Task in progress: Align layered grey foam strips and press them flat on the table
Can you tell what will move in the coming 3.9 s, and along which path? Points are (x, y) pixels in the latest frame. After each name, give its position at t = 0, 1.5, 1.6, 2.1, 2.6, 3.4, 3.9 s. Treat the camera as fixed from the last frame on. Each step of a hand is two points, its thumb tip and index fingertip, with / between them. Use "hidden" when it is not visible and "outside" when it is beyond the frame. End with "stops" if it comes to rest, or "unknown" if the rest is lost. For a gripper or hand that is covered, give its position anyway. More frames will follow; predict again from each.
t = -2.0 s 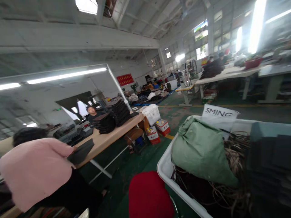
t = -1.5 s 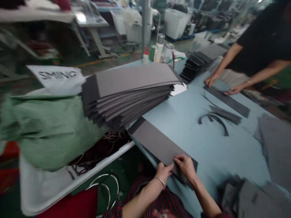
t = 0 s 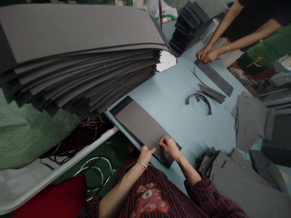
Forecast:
grey foam strip layered on dark backing: (145, 129) (145, 129) (145, 129) (145, 129) (151, 125) (153, 122) (153, 121)
left hand: (158, 148)/(158, 145) (157, 147)/(155, 143) (157, 148)/(156, 143) (157, 148)/(156, 143) (155, 142)/(152, 136) (155, 147)/(161, 138) (156, 147)/(161, 137)

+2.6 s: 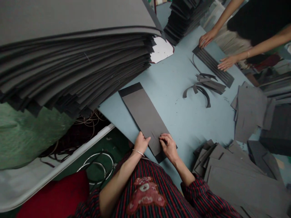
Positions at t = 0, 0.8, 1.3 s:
left hand: (151, 138)/(148, 131) (152, 142)/(157, 133) (153, 142)/(158, 132)

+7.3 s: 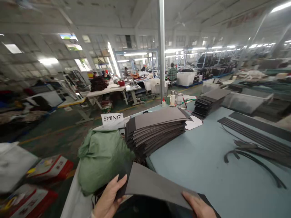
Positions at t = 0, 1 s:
grey foam strip layered on dark backing: (161, 189) (157, 119)
left hand: (128, 177)/(128, 174) (97, 120)/(110, 124)
right hand: (194, 200)/(183, 188) (180, 113)/(183, 116)

